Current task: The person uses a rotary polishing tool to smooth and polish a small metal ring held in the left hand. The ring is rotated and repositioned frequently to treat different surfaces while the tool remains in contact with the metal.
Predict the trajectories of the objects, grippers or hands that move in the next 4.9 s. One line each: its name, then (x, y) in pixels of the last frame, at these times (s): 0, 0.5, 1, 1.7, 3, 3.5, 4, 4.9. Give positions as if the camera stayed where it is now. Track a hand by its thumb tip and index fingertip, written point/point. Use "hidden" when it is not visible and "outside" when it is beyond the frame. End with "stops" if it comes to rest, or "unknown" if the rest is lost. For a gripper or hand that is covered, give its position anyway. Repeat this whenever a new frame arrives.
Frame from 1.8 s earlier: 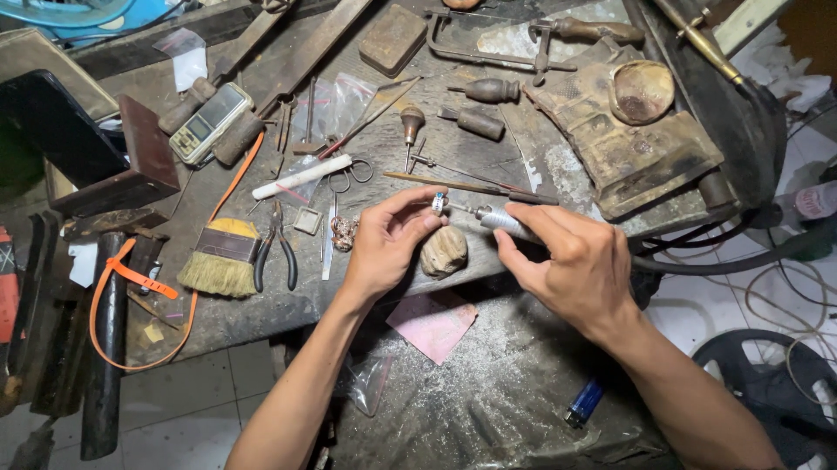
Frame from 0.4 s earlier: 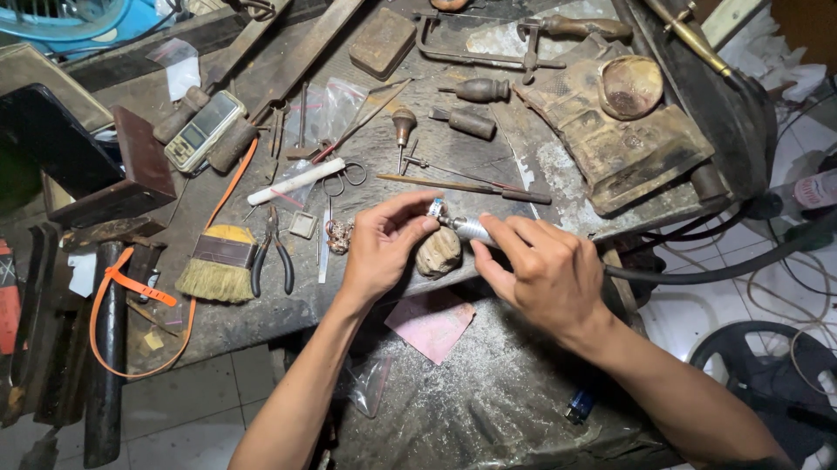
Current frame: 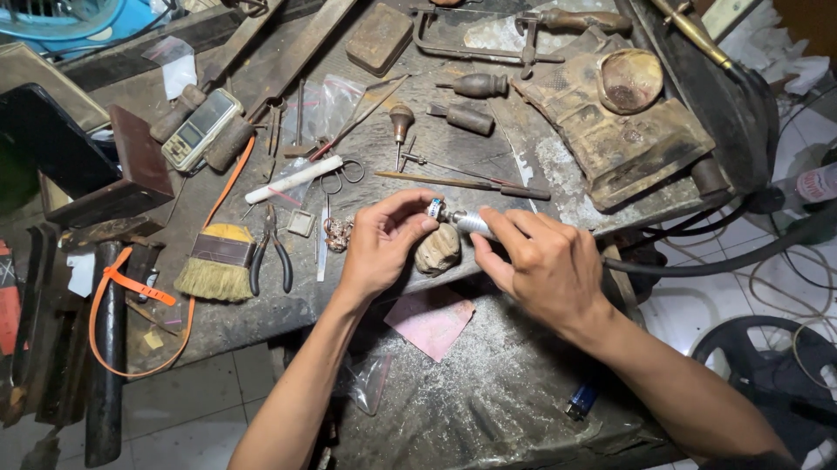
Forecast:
silver rotary tool handpiece: (481, 226) (479, 230) (481, 227) (508, 224) (511, 212) (502, 204) (500, 205) (479, 218)
left hand: (439, 220)/(435, 193) (438, 219)/(437, 194) (438, 219)/(437, 197) (435, 218)/(432, 192) (427, 213)/(424, 191) (421, 209)/(413, 175) (413, 201)/(419, 177) (436, 215)/(435, 191)
right hand: (479, 232)/(484, 219) (477, 238)/(481, 227) (479, 235)/(483, 223) (498, 232)/(504, 215) (499, 221)/(509, 204) (484, 212)/(503, 195) (481, 215)/(500, 193) (477, 228)/(480, 214)

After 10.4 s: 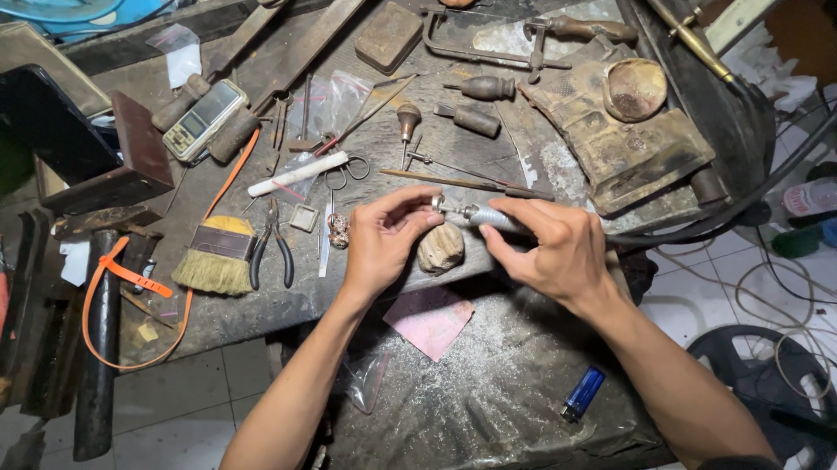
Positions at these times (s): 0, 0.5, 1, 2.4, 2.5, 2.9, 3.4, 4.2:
silver rotary tool handpiece: (494, 218) (495, 218) (495, 217) (495, 225) (503, 219) (506, 206) stops
right hand: (489, 229)/(493, 215) (489, 230)/(494, 214) (486, 229)/(493, 215) (489, 234)/(494, 222) (494, 230)/(503, 216) (494, 213)/(504, 199) stops

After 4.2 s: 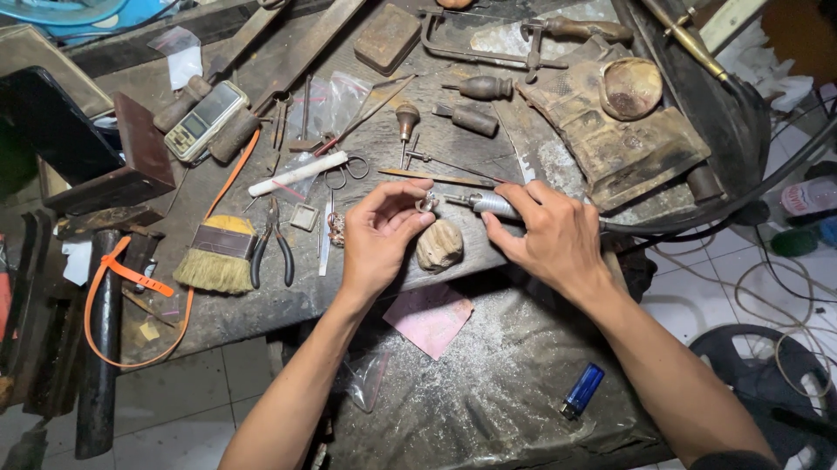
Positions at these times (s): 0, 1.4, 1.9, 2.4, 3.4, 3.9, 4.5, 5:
small silver ring: (428, 204) (442, 209) stops
silver rotary tool handpiece: (500, 205) (499, 201) (496, 218) (493, 221) (492, 214) (490, 220) (495, 218) (493, 213)
left hand: (435, 214)/(423, 189) (432, 212)/(437, 185) (436, 211)/(447, 185) stops
right hand: (487, 213)/(501, 197) (495, 215)/(494, 188) (496, 227)/(494, 211) (490, 228)/(488, 212) (489, 223)/(489, 203) (487, 228)/(487, 210) (489, 227)/(491, 209) (488, 221)/(490, 202)

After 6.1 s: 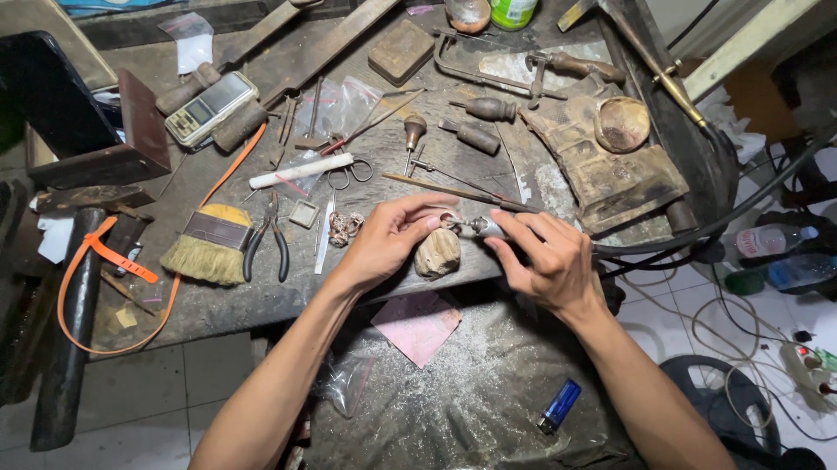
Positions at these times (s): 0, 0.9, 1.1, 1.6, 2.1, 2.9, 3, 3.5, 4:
left hand: (437, 214)/(454, 190) (439, 213)/(458, 200) stops

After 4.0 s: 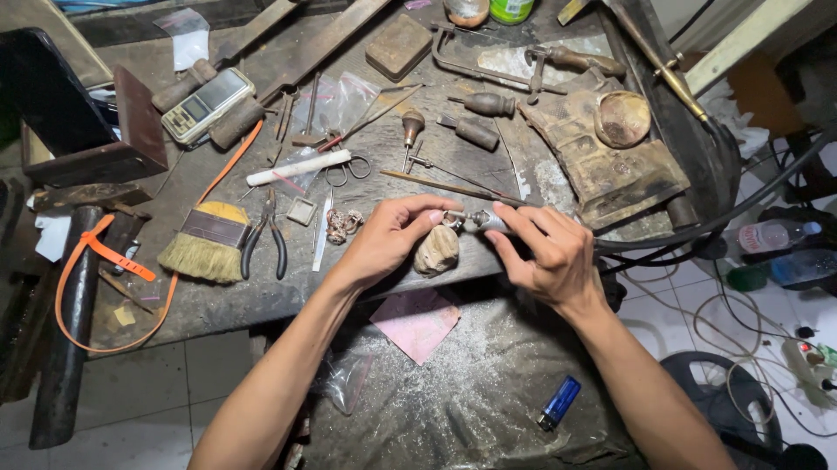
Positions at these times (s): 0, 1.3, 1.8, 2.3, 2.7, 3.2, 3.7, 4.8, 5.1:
left hand: (440, 211)/(461, 202) (436, 214)/(441, 207) (437, 215)/(439, 210) (435, 216)/(439, 209) (436, 220)/(439, 215) (435, 219)/(437, 214) (436, 218)/(439, 213) (438, 214)/(453, 202) (442, 213)/(458, 202)

